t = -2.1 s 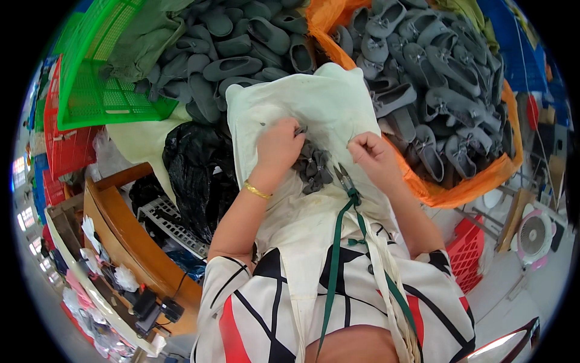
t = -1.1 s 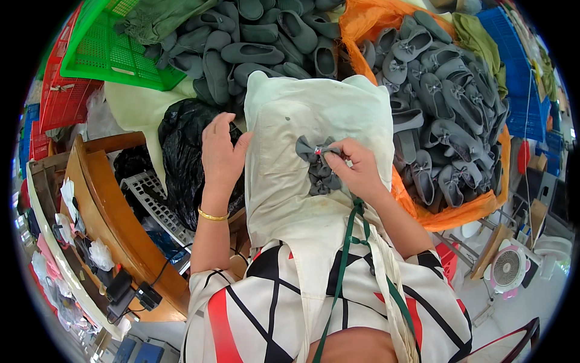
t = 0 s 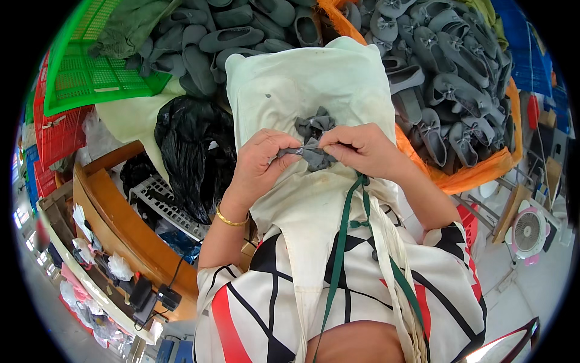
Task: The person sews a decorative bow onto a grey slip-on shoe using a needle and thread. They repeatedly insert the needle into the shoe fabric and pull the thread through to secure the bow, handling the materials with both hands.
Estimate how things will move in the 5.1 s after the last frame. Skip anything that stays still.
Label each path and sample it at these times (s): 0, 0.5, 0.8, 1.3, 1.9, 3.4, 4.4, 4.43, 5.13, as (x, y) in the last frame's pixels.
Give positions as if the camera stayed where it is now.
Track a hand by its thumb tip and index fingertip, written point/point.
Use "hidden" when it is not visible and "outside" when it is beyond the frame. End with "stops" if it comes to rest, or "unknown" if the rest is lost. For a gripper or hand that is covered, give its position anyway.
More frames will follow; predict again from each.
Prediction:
grey fabric bow: (306, 152) (304, 158) (304, 164) (313, 170) (315, 165) (321, 123) (325, 81) (320, 84) (322, 78)
grey slip-on shoe: (232, 57) (232, 57) (232, 57) (232, 57) (232, 57) (232, 57) (220, 49) (229, 53) (286, 135)
sewing needle with thread: (306, 148) (306, 156) (308, 160) (315, 166) hidden hidden (342, 65) (341, 67) (335, 102)
left hand: (295, 159)/(296, 145) (299, 165)/(300, 153) (301, 169)/(302, 157) (310, 174)/(311, 164) (315, 174)/(314, 164) (308, 123)/(311, 121) (200, 35)/(209, 31) (202, 39)/(213, 35) (246, 128)/(286, 122)
right hand: (333, 149)/(325, 146) (330, 159)/(321, 155) (325, 161)/(318, 160) (325, 167)/(325, 168) (318, 165)/(311, 151) (335, 115)/(336, 121) (338, 88)/(334, 78) (333, 91)/(329, 79) (338, 83)/(330, 87)

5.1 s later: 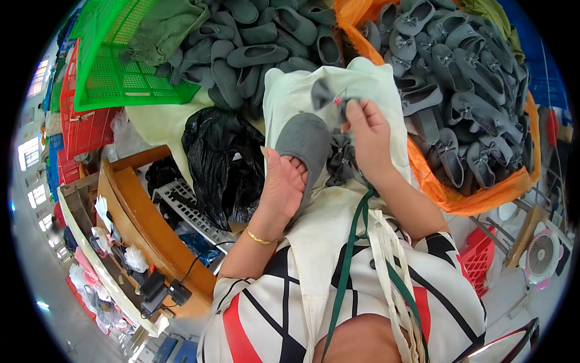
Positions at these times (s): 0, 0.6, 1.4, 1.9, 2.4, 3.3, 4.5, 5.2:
grey fabric bow: (335, 100) (299, 171) (303, 172) (307, 175) (307, 175) (323, 160) hidden (332, 171)
grey slip-on shoe: (302, 152) (298, 158) (298, 157) (300, 158) (298, 157) (287, 152) (332, 148) (332, 148)
sewing needle with thread: (346, 123) (343, 147) (312, 156) (315, 159) (314, 159) (332, 134) hidden (354, 177)
left hand: (265, 144)/(304, 139) (295, 154)/(301, 149) (299, 156)/(305, 153) (305, 159)/(310, 155) (301, 156)/(307, 154) (330, 167)/(325, 172) (336, 174)/(340, 168) (327, 172)/(333, 173)
right hand: (350, 105)/(342, 108) (347, 152)/(340, 157) (326, 163)/(322, 159) (324, 163)/(324, 163) (323, 161)/(322, 157) (349, 123)/(347, 127) (353, 158)/(351, 165) (363, 179)/(358, 178)

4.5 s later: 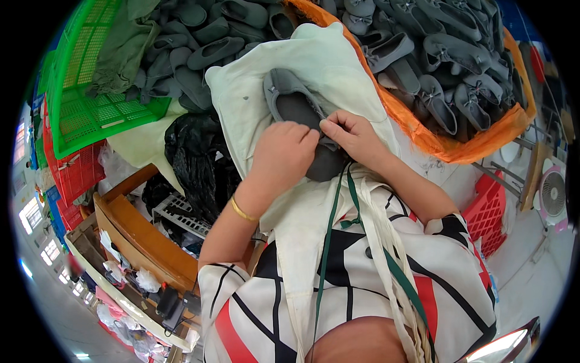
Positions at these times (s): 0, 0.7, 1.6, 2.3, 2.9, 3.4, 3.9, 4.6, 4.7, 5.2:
grey fabric bow: hidden (306, 144) (307, 144) (315, 141) (317, 140) (319, 139) (301, 147) (300, 170) stops
grey slip-on shoe: (302, 118) (302, 118) (302, 118) (302, 118) (302, 118) (302, 118) (302, 118) (285, 124) stops
sewing needle with thread: hidden (328, 144) (315, 149) (323, 148) hidden hidden hidden (307, 151) (311, 150) (297, 144)
left hand: (310, 146)/(311, 138) (301, 146)/(308, 146) (299, 146)/(308, 144) (311, 149)/(311, 145) (314, 147)/(313, 145) (318, 147)/(318, 144) (297, 150)/(296, 146) (298, 172)/(299, 163) (297, 173)/(298, 166) (293, 177)/(294, 169)
right hand: (324, 125)/(325, 133) (339, 144)/(333, 144) (327, 153)/(320, 149) (329, 149)/(327, 154) (324, 146)/(324, 139) (330, 129)/(326, 120) (311, 149)/(303, 142) (309, 149)/(310, 156) (314, 146)/(319, 153) (309, 143)/(315, 140)

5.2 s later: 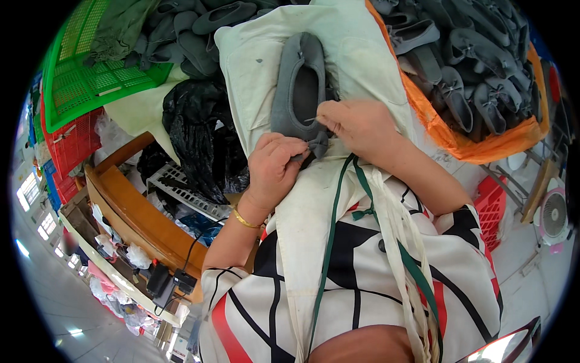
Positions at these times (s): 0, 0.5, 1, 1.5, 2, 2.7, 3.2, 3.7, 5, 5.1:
grey fabric bow: (313, 148) (311, 148) (311, 148) (308, 154) (309, 151) (311, 146) (303, 142) (302, 140) (299, 143) (299, 144)
sewing needle with thread: (311, 119) (311, 138) (310, 138) (302, 138) (299, 127) (295, 109) (309, 122) (305, 138) (303, 135) (297, 136)
left hand: (301, 155)/(304, 147) (301, 155)/(303, 149) (302, 154)/(303, 149) (304, 155)/(305, 149) (301, 159)/(309, 147) (305, 151)/(303, 144) (298, 150)/(294, 139) (295, 145)/(290, 138) (302, 147)/(298, 141) (301, 147)/(298, 141)
right hand: (325, 119)/(331, 116) (325, 141)/(322, 135) (324, 139)/(320, 135) (309, 134)/(316, 126) (300, 132)/(306, 130) (291, 96)/(296, 110) (312, 115)/(318, 111) (320, 144)/(322, 142) (313, 142)/(316, 132) (307, 135)/(314, 128)

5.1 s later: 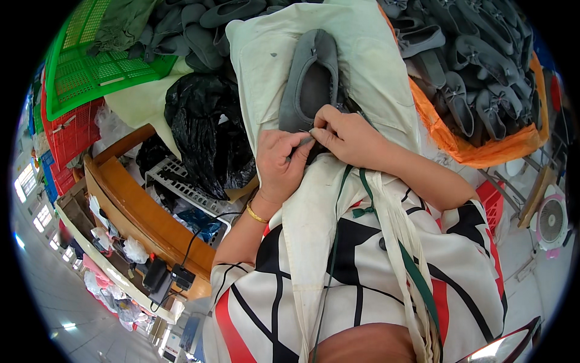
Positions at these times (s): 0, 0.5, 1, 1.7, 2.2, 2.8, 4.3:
grey fabric bow: (307, 140) (314, 137) (304, 144) (307, 143) (311, 139) (315, 141) (262, 68)
grey slip-on shoe: (310, 90) (309, 89) (312, 85) (313, 81) (312, 81) (314, 78) (282, 95)
sewing needle with thread: (305, 132) (301, 129) (302, 120) (303, 107) (292, 106) hidden hidden
left hand: (309, 143)/(307, 137) (308, 146)/(308, 138) (303, 145)/(303, 138) (305, 148)/(305, 138) (302, 141)/(304, 134) (306, 140)/(308, 134) (222, 57)/(217, 60)
right hand: (315, 131)/(323, 125) (317, 124)/(320, 123) (296, 123)/(305, 122) (298, 94)/(303, 109) (297, 107)/(302, 115) (296, 94)/(296, 104) (304, 56)/(297, 58)

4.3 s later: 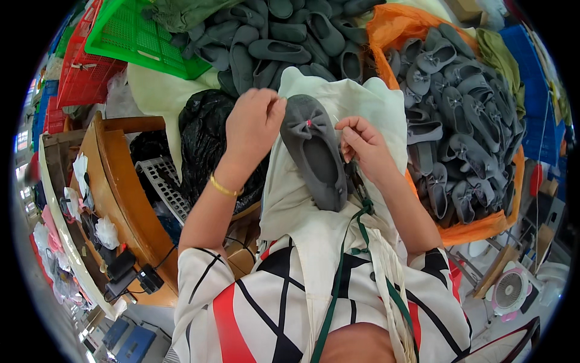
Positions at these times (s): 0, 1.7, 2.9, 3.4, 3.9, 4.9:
sewing needle with thread: hidden hidden hidden (321, 135) (312, 136) (306, 132)
left hand: (283, 101)/(275, 100) (296, 118)/(292, 126) (322, 134)/(293, 124) (303, 128)/(298, 129) stops
right hand: (344, 129)/(337, 128) (317, 138)/(327, 135) (300, 185)/(302, 164) (332, 147)/(325, 148) (322, 146)/(319, 148) (317, 138)/(317, 135)

